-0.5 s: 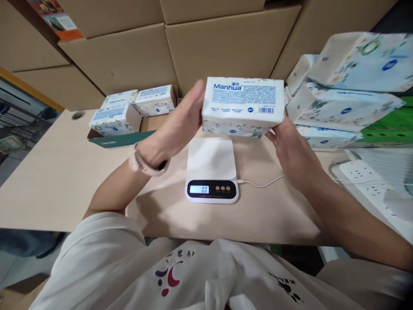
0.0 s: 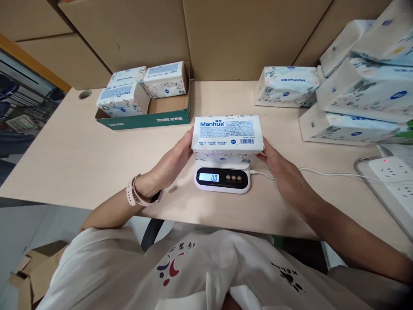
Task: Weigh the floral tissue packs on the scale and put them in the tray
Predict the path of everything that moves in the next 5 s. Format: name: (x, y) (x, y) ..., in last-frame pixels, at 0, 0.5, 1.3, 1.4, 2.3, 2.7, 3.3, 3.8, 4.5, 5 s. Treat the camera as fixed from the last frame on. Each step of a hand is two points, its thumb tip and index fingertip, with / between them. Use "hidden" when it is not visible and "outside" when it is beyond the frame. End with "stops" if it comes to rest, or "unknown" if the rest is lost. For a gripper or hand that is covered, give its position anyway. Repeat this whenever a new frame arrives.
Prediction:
floral tissue pack: (228, 139) (229, 138) (229, 138) (229, 138) (229, 138) (229, 138) (229, 138) (229, 138) (158, 78) (162, 96)
left hand: (196, 124)/(215, 120) (161, 129)/(187, 117) (167, 132)/(191, 118) (168, 132)/(191, 118) (169, 132)/(190, 117) (169, 132)/(190, 118) (169, 133)/(188, 117) (170, 136)/(193, 120) (161, 96)/(142, 63) (163, 96)/(154, 80)
right hand: (266, 151)/(251, 129) (292, 151)/(283, 128) (297, 151)/(286, 127) (297, 151)/(286, 128) (300, 151)/(285, 126) (310, 152)/(286, 126) (303, 153)/(285, 126) (280, 157)/(269, 131) (171, 91)/(171, 54) (247, 63)/(248, 59)

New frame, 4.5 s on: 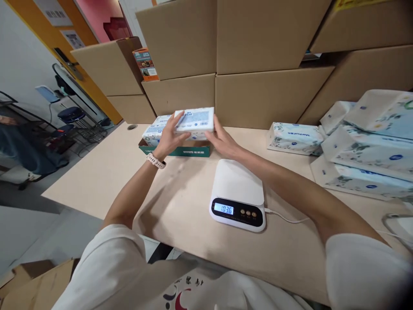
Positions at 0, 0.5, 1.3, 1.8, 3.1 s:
floral tissue pack: (194, 123) (193, 134) stops
floral tissue pack: (296, 139) (296, 139) (258, 140) (249, 161) (244, 169)
left hand: (192, 134)/(184, 113) (193, 134)/(188, 122) unknown
right hand: (202, 133)/(206, 110) (261, 118)/(261, 115) (284, 117)/(269, 124) (293, 171)/(274, 147) (298, 191)/(280, 167)

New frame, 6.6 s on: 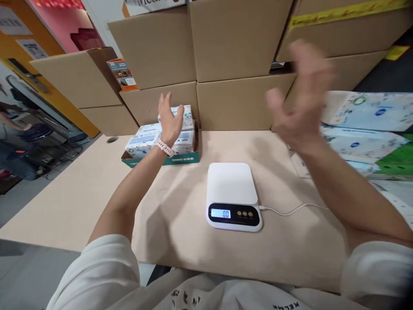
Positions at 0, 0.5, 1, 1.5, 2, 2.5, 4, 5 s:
floral tissue pack: (368, 111) (311, 137) (269, 157) (236, 172) (238, 171) (238, 171) (238, 171) (190, 123)

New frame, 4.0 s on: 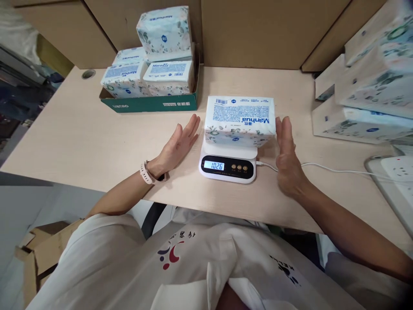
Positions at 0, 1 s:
floral tissue pack: (240, 121) (179, 32)
left hand: (177, 121)/(202, 110) (174, 60)/outside
right hand: (276, 160)/(285, 118) (198, 55)/(210, 5)

